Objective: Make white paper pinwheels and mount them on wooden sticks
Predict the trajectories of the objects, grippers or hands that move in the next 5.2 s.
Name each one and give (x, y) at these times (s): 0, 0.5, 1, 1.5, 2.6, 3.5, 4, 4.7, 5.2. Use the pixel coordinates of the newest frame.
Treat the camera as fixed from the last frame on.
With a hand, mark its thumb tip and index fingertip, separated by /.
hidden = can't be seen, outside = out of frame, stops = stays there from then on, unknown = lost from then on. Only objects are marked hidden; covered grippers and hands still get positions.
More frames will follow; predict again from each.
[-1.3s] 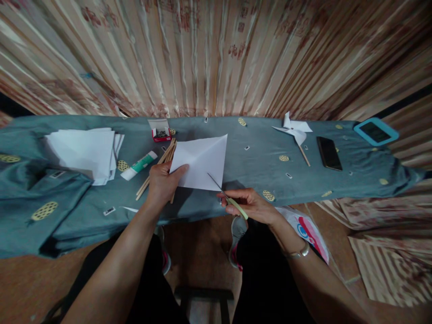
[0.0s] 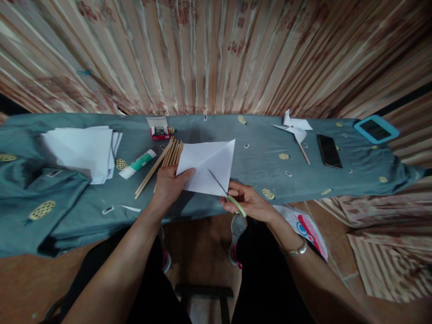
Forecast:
creased white paper square: (205, 165) (205, 165) (207, 168) (207, 167) (196, 159) (220, 184) (213, 158) (200, 150) (178, 140)
scissors with pale green handles: (227, 195) (228, 195) (228, 196) (227, 195) (229, 192) (248, 174) (247, 163) (229, 179) (218, 200)
left hand: (195, 170)/(193, 171) (195, 171)/(193, 173) (198, 173)/(195, 174) (197, 173)/(194, 175) (186, 167)/(185, 165) (208, 183)/(200, 157) (228, 190)/(215, 164) (205, 168)/(198, 156) (192, 156)/(182, 147)
right hand: (221, 210)/(220, 197) (220, 213)/(217, 194) (220, 213)/(214, 189) (218, 211)/(215, 192) (233, 214)/(225, 203) (241, 181)/(238, 173) (230, 166)/(237, 166) (213, 179)/(223, 181) (205, 213)/(205, 207)

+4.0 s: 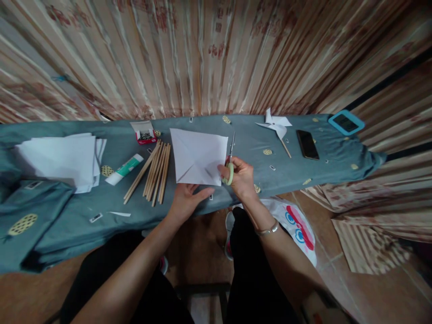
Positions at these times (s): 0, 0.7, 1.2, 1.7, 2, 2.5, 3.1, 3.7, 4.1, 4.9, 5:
creased white paper square: (198, 158) (186, 152) (164, 144) (174, 147) (175, 148) (176, 149) (175, 149) (174, 149) (175, 148) (177, 148) (179, 150)
scissors with pale green handles: (230, 161) (214, 177) (206, 198) (203, 198) (202, 197) stops
left hand: (214, 188)/(202, 164) (192, 169)/(184, 158) (178, 158)/(168, 150) (186, 164)/(177, 154) (187, 165)/(178, 156) (188, 165)/(180, 158) (188, 166)/(180, 158) (186, 165)/(177, 156) (186, 165)/(178, 156) (183, 165)/(178, 160) (185, 165)/(180, 161)
right hand: (215, 165)/(222, 165) (199, 178)/(210, 180) (194, 211)/(194, 206) (191, 211)/(193, 210) (189, 209)/(192, 210) (189, 208)/(192, 208) stops

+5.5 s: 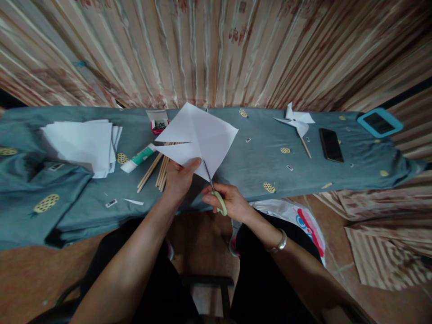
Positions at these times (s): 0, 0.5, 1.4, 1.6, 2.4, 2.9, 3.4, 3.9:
creased white paper square: (198, 141) (200, 143) (203, 146) (204, 147) (207, 149) stops
left hand: (202, 159)/(196, 151) (204, 160)/(200, 155) (207, 163)/(203, 157) (208, 164)/(204, 159) (210, 166)/(206, 161) stops
right hand: (200, 199)/(202, 197) (200, 197)/(202, 195) (203, 196)/(208, 186) stops

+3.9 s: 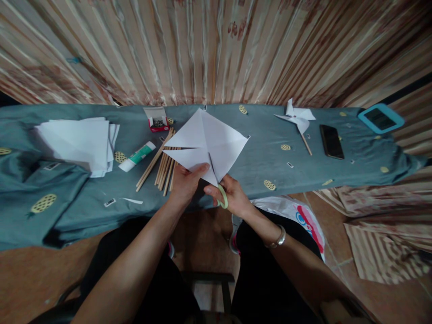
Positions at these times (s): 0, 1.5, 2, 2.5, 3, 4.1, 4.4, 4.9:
creased white paper square: (206, 148) (185, 142) (194, 143) (220, 166) (223, 152) (197, 144) (185, 135) (190, 140)
scissors with pale green handles: (218, 184) (222, 186) (253, 167) (256, 160) (257, 159) (232, 171) (222, 188) (221, 190)
left hand: (211, 165)/(205, 160) (193, 156)/(188, 151) (195, 161)/(188, 151) (212, 180)/(209, 175) (201, 158)/(205, 157) (206, 160)/(194, 145) (195, 153)/(180, 139) (201, 156)/(189, 142)
right hand: (202, 189)/(210, 185) (210, 197)/(210, 178) (244, 169)/(236, 166) (243, 165)/(239, 160) (243, 162)/(241, 156) (216, 170)/(216, 169) (211, 194)/(206, 193) (208, 199)/(206, 198)

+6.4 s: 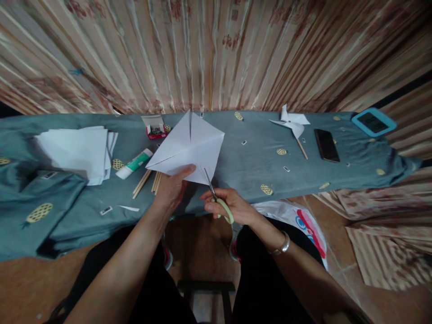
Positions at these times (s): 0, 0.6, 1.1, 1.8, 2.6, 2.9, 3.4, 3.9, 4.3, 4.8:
creased white paper square: (190, 148) (189, 146) (190, 146) (195, 153) (198, 156) stops
left hand: (198, 165)/(186, 151) (197, 165)/(185, 150) (199, 166)/(186, 150) (201, 169)/(191, 158) (203, 172)/(194, 158) (206, 175)/(196, 159) stops
right hand: (201, 207)/(202, 206) (201, 212)/(202, 204) (201, 207)/(202, 199) (201, 208)/(207, 197) (201, 205)/(203, 189) stops

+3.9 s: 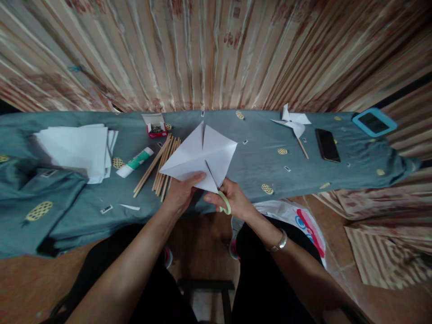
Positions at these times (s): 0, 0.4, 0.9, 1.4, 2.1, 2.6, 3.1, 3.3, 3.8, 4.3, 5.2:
creased white paper square: (202, 157) (202, 156) (201, 156) (182, 146) (204, 166) (210, 172) (210, 159) (205, 161) (182, 149) (181, 147) (188, 150)
scissors with pale green handles: (218, 190) (218, 190) (218, 191) (217, 196) (261, 161) (244, 168) (237, 166) (233, 170) (224, 184) (215, 198) (215, 197)
left hand: (208, 174)/(196, 156) (209, 175)/(197, 157) (208, 175)/(197, 156) (191, 164)/(177, 147) (202, 181)/(196, 164) (203, 180)/(202, 170) (211, 177)/(209, 165) (210, 175)/(205, 166) (196, 164)/(183, 151) (194, 159)/(179, 145) (201, 165)/(186, 149)
right hand: (202, 200)/(206, 186) (202, 201)/(207, 186) (200, 202)/(206, 187) (206, 214)/(204, 188) (243, 163)/(245, 157) (232, 177)/(237, 173) (222, 170)/(225, 167) (217, 173)/(220, 169) (206, 191)/(210, 188) (201, 212)/(204, 211) (201, 212)/(205, 208)

